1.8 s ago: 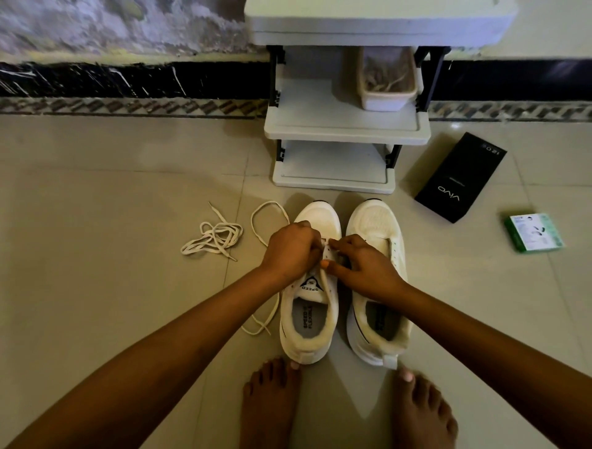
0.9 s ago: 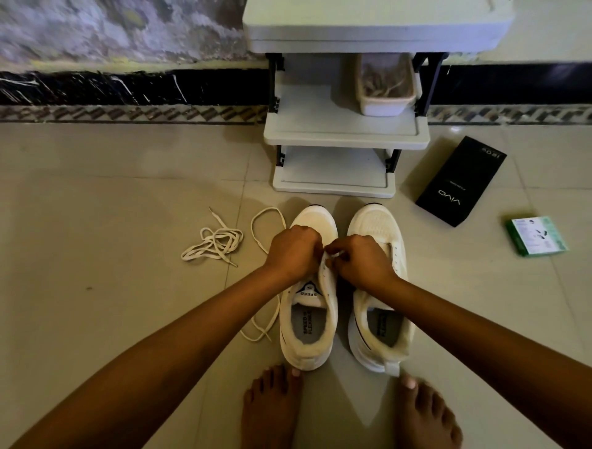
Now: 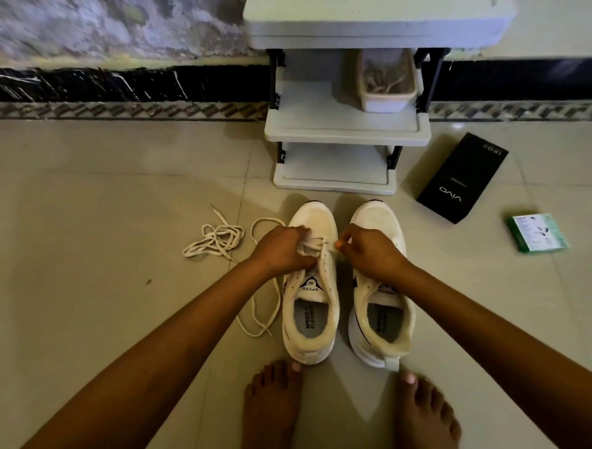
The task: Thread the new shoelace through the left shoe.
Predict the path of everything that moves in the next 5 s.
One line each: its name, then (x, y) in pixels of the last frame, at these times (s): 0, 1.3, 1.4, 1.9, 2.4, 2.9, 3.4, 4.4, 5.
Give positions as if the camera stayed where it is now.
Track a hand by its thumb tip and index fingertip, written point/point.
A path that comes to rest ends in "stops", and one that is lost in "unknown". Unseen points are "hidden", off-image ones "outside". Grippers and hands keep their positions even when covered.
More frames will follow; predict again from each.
white shoelace: (319, 244) (322, 244) (323, 245) (326, 229) (296, 244) (333, 234) (330, 240) (312, 234) (310, 240)
left hand: (315, 260)/(307, 225) (316, 258)/(309, 226) (317, 257)/(310, 224) (317, 251)/(306, 219) (295, 245)/(297, 251) (259, 231)/(268, 238) (302, 214)/(305, 214) (291, 221)/(294, 217) (301, 251)/(304, 240)
right hand: (335, 241)/(339, 242) (326, 241)/(337, 239) (328, 248)/(336, 246) (341, 214)/(347, 226) (319, 236)/(314, 211) (328, 194)/(336, 212) (310, 225)/(312, 238) (314, 227)/(304, 227) (312, 237)/(309, 238)

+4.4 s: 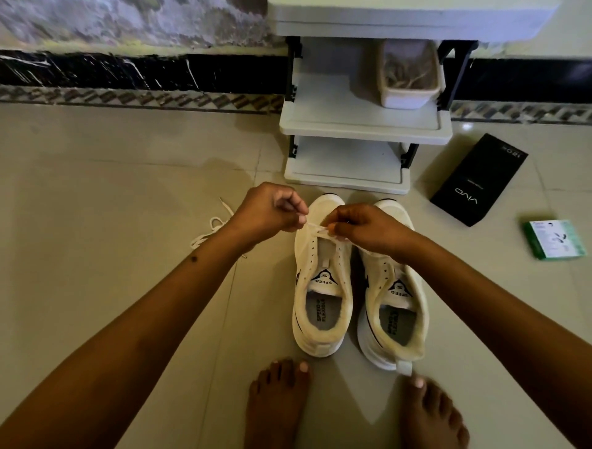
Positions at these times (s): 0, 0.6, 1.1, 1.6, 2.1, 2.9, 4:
left hand: (304, 217)/(308, 213) (312, 248)/(315, 237) (297, 253)/(312, 243) (299, 251)/(316, 241) (304, 237)/(314, 239) (310, 247)/(313, 239) (304, 233)/(308, 234)
right hand: (328, 224)/(317, 223) (324, 235)/(321, 235) (318, 241)/(321, 244) (322, 245)/(323, 244) (320, 239)/(322, 240) (318, 236)/(323, 240) (317, 239)/(324, 215)

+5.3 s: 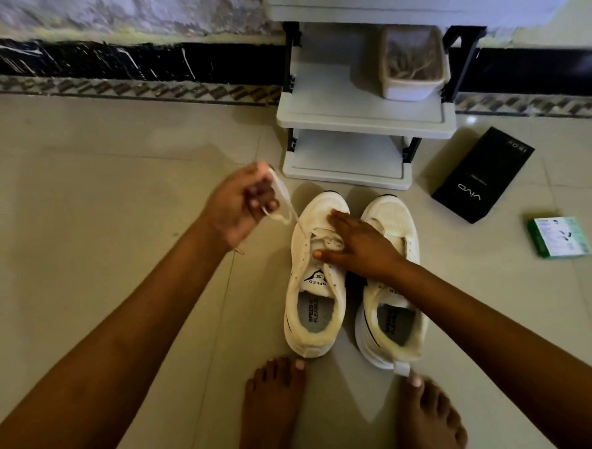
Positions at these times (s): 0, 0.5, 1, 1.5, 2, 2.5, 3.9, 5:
white shoelace: (294, 215) (316, 237) (294, 230) (314, 235) (320, 232) (328, 241) (331, 238) (351, 219)
left hand: (269, 170)/(272, 176) (308, 225)/(307, 236) (267, 197)/(278, 193) (311, 219)/(318, 205) (305, 222)/(315, 220) (325, 246)/(327, 243) (311, 276)/(313, 225) (321, 282)/(311, 225)
right hand: (314, 252)/(326, 209) (316, 255)/(328, 209) (315, 252)/(325, 210) (309, 248)/(329, 233) (307, 250)/(331, 240) (339, 248)/(333, 243) (333, 241)/(338, 234) (358, 150)/(354, 170)

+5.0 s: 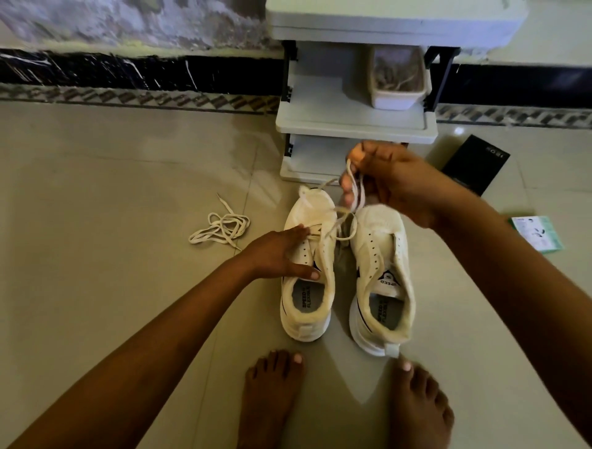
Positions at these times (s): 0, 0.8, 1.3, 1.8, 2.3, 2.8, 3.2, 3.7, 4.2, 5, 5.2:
white shoelace: (344, 211) (330, 251) (342, 236) (320, 213) (319, 224) (318, 235) (314, 231) (328, 227) (330, 229) stops
left hand: (317, 275)/(308, 223) (306, 269)/(295, 225) (307, 266)/(298, 228) (292, 200)/(300, 221) (256, 211)/(271, 210) (304, 224)/(298, 213) (298, 234)/(299, 216) (281, 241)/(297, 237) (277, 245)/(295, 238) (286, 234)/(297, 237) (291, 239)/(298, 236)
right hand: (350, 151)/(346, 167) (330, 234)/(340, 239) (338, 192)/(327, 197) (362, 149)/(344, 148) (356, 214)/(370, 219) (307, 224)/(303, 224) (321, 220)/(317, 228) (305, 235)/(309, 240) stops

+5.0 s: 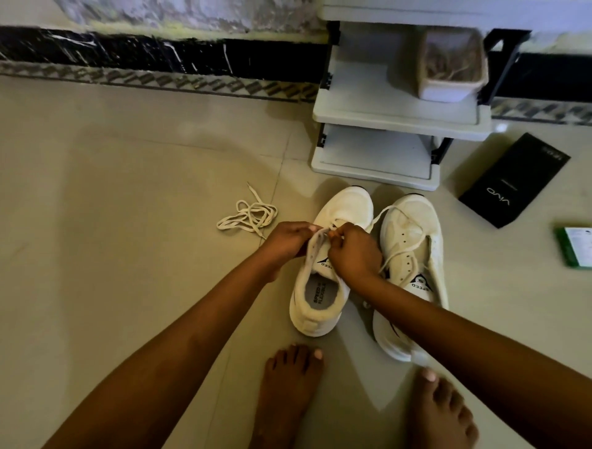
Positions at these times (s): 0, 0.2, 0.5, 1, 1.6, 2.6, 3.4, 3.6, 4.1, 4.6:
white shoelace: (359, 227) (364, 227) (364, 225) (328, 229) (318, 214) (331, 232) (316, 226) (327, 227) (343, 236) (344, 238)
left hand: (315, 228)/(325, 231) (319, 233)/(326, 230) (322, 234)/(326, 231) (291, 157)/(303, 157) (298, 215)/(317, 210) (318, 224)/(318, 231) (288, 193)/(302, 198) (305, 203)/(320, 200) (336, 237)/(341, 232) (338, 237)/(343, 234)
right hand: (335, 230)/(337, 233) (333, 229)/(339, 234) (332, 228)/(333, 233) (326, 246)/(344, 207) (324, 247)/(342, 207) (326, 249)/(345, 209) (327, 244)/(345, 210) (326, 255)/(350, 240) (352, 252)/(349, 249) (352, 252)/(348, 246)

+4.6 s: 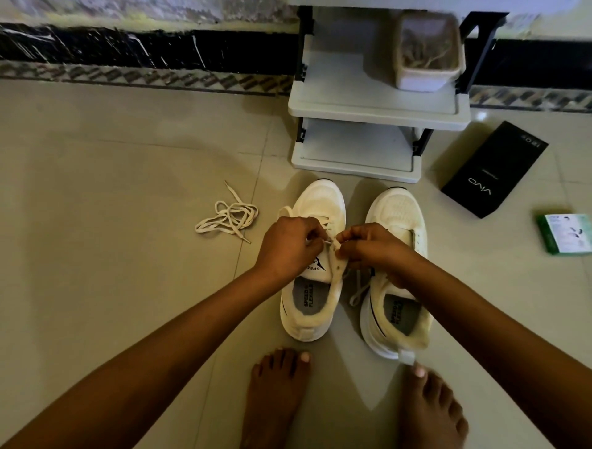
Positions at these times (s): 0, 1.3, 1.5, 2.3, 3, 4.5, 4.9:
white shoelace: (327, 237) (317, 232) (319, 232) (338, 229) (329, 243) (321, 218) (320, 225)
left hand: (320, 236)/(326, 233) (311, 259)/(307, 212) (317, 260)/(308, 212) (318, 259)/(309, 211) (319, 260)/(308, 212) (268, 201)/(283, 207) (311, 209)/(304, 208)
right hand: (335, 251)/(331, 245) (326, 236)/(333, 238) (332, 233)/(337, 236) (352, 185)/(342, 203) (333, 237)/(341, 238) (360, 200)/(371, 210) (320, 202)/(317, 177)

